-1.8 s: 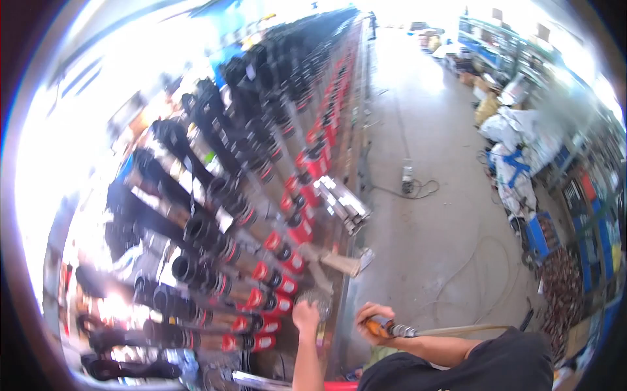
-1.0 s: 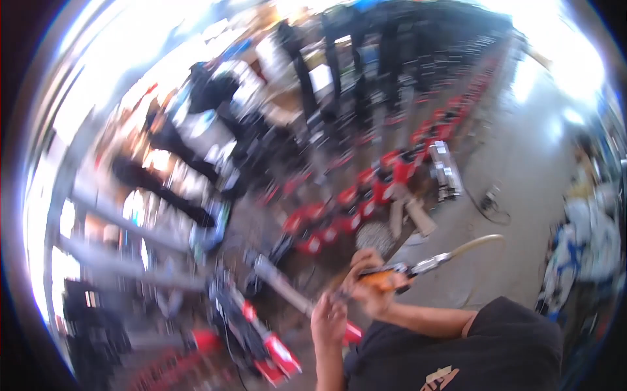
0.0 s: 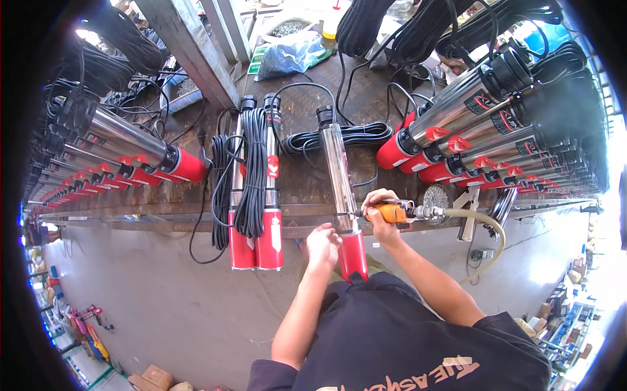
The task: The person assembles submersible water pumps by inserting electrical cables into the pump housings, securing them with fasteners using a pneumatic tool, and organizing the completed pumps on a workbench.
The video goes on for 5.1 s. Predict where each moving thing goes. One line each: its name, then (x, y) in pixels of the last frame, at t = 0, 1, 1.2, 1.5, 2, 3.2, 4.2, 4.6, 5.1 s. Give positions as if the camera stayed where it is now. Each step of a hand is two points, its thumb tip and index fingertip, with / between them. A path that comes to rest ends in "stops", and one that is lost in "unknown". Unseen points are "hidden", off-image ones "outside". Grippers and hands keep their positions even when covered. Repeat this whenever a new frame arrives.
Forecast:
orange pneumatic screwdriver: (390, 212) (403, 219) (413, 230) (416, 236) (398, 214) (406, 213) (422, 216) stops
steel pump with red base: (342, 195) (374, 206) (385, 206) (382, 196) (357, 185) (359, 196) (398, 208) stops
left hand: (328, 227)/(332, 222) (334, 220)/(339, 222) (338, 227)/(344, 227) (341, 222)/(345, 225) (340, 215)/(345, 217) (333, 232)/(337, 236) (415, 297)/(409, 278) (409, 294)/(406, 286) (413, 292)/(410, 284)
right hand: (368, 207)/(374, 201) (372, 209)/(377, 199) (384, 223)/(391, 210) (388, 227)/(396, 217) (372, 207)/(380, 200) (407, 200)/(392, 197) (437, 276)/(444, 294) (427, 279)/(438, 295) (425, 277)/(436, 291)

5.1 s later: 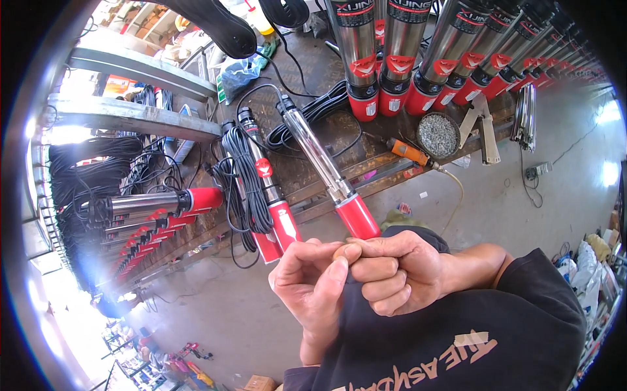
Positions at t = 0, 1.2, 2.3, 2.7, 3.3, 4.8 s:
steel pump with red base: (324, 166) (320, 168) (305, 155) (295, 157) (289, 163) (285, 159)
coiled black power cable: (312, 112) (311, 111) (297, 107) (334, 129) (351, 142) (259, 168)
left hand: (341, 255)/(332, 246) (352, 189)/(318, 190) (327, 168)/(298, 171) (317, 170)/(289, 172) (304, 172)/(280, 163) (255, 203)/(246, 197)
right hand: (355, 234)/(354, 252) (325, 111)/(321, 100) (298, 124)/(297, 108) (337, 152)/(332, 129) (352, 122)/(339, 136) (282, 187)/(285, 153)

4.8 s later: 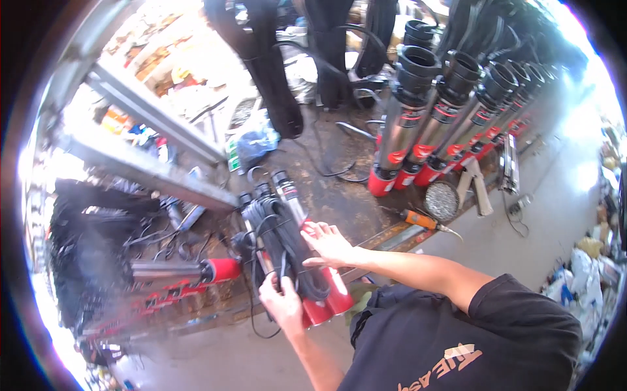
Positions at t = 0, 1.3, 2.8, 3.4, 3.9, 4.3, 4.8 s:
orange pneumatic screwdriver: (419, 219) (456, 209) hidden (446, 204) stops
steel pump with red base: (402, 132) (414, 146) (356, 305) (363, 289) (349, 291) (341, 289) (339, 285)
coiled black power cable: (263, 59) (263, 59) (319, 163) (329, 175) (338, 171) stops
left hand: (284, 280)/(273, 274) (406, 86)/(402, 74) outside/(380, 390) (388, 380)/(395, 371) outside/(358, 385) (353, 387)/(343, 381) (336, 382)/(324, 379)
right hand: (307, 264)/(306, 230) (425, 208)/(427, 194) (346, 171)/(333, 160) (334, 193)/(328, 196) (326, 177)/(334, 159) (341, 183)/(339, 173) (340, 177)/(338, 168)

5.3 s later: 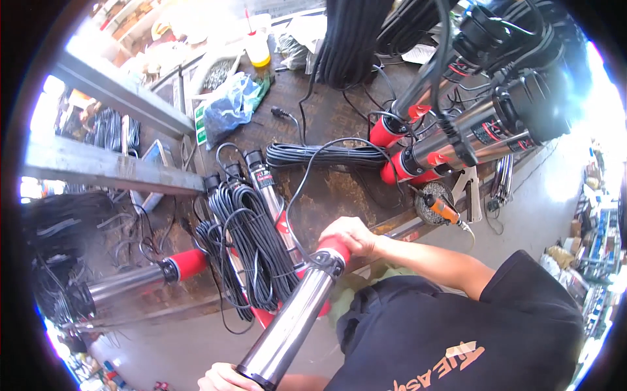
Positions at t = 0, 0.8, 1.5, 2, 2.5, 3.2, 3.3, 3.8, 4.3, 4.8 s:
steel pump with red base: (294, 318) (390, 302) (489, 300) (420, 308) (409, 314) (416, 313) (415, 314) (412, 311) (317, 185) (350, 199)
perforated metal strip: (462, 188) (462, 188) (456, 179) (440, 233) (415, 251) (413, 262) (408, 264) (399, 270) (348, 221) (363, 230)
left hand: outside (465, 385)/(478, 381) (503, 371)/(490, 349) (386, 260)/(386, 237) (366, 268)/(374, 252) (402, 295)/(399, 267) (398, 289)/(394, 270) (395, 291)/(379, 274) (330, 217)/(336, 214) (354, 218)/(344, 227)
right hand: (337, 238)/(325, 238) (351, 222)/(340, 242) (447, 187)/(450, 191) (450, 227)/(452, 223) (414, 252)/(407, 226) (427, 276)/(412, 259) (429, 276)/(410, 259) (416, 269)/(381, 271) (339, 228)/(331, 202) (353, 228)/(356, 217)

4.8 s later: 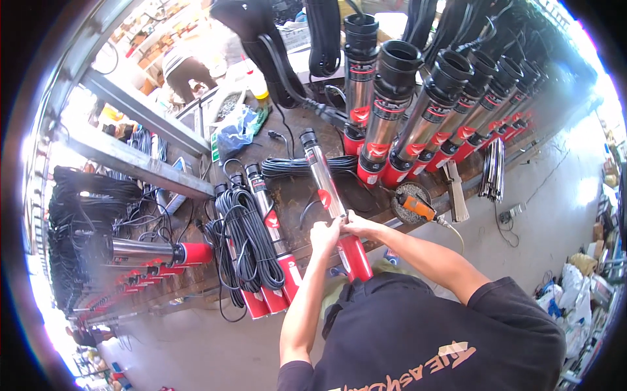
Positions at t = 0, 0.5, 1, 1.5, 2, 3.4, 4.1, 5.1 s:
orange pneumatic screwdriver: (417, 207) (417, 207) (417, 207) (417, 207) (417, 207) (417, 207) (432, 214) (387, 200)
left hand: (336, 218)/(330, 228) (338, 225)/(333, 222) (354, 238)/(331, 223) (339, 229)/(339, 226) (352, 221)/(334, 218) stops
right hand: (334, 227)/(342, 220) (340, 222)/(338, 217) (341, 222)/(343, 221) (339, 223)/(340, 221) (406, 215)/(401, 210) (388, 196)/(382, 202) (418, 199)/(428, 185) (367, 197)/(374, 189)

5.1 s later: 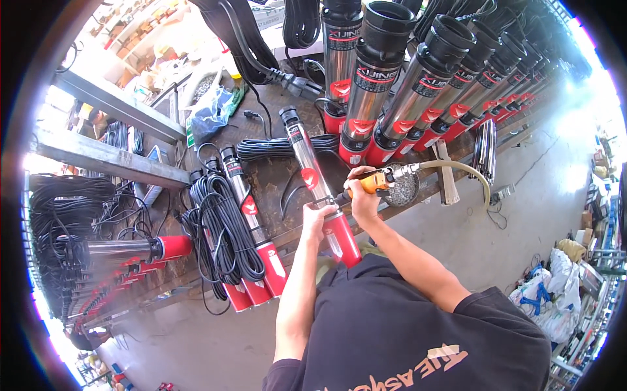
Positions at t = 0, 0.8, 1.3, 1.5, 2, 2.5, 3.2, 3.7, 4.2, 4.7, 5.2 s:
orange pneumatic screwdriver: (371, 183) (371, 181) (372, 178) (373, 181) (369, 184) (365, 186) (386, 191) (453, 229) (458, 219) (419, 217) (386, 223)
left hand: (334, 205)/(318, 201) (336, 207)/(319, 204) (335, 205)/(317, 201) (335, 206)/(317, 201) (336, 206)/(319, 202) (333, 207)/(317, 203) (331, 204)/(311, 202) (394, 183)/(390, 185) (380, 188)/(384, 197) (351, 206)/(357, 213) (331, 218)/(337, 220)
right hand: (349, 180)/(357, 171) (349, 179)/(358, 171) (349, 180)/(357, 171) (351, 179)/(358, 172) (345, 185)/(352, 175) (342, 186)/(346, 180) (363, 185)/(368, 178) (435, 213)/(445, 209) (438, 204)/(449, 196) (398, 212)/(404, 200) (361, 218)/(363, 213)

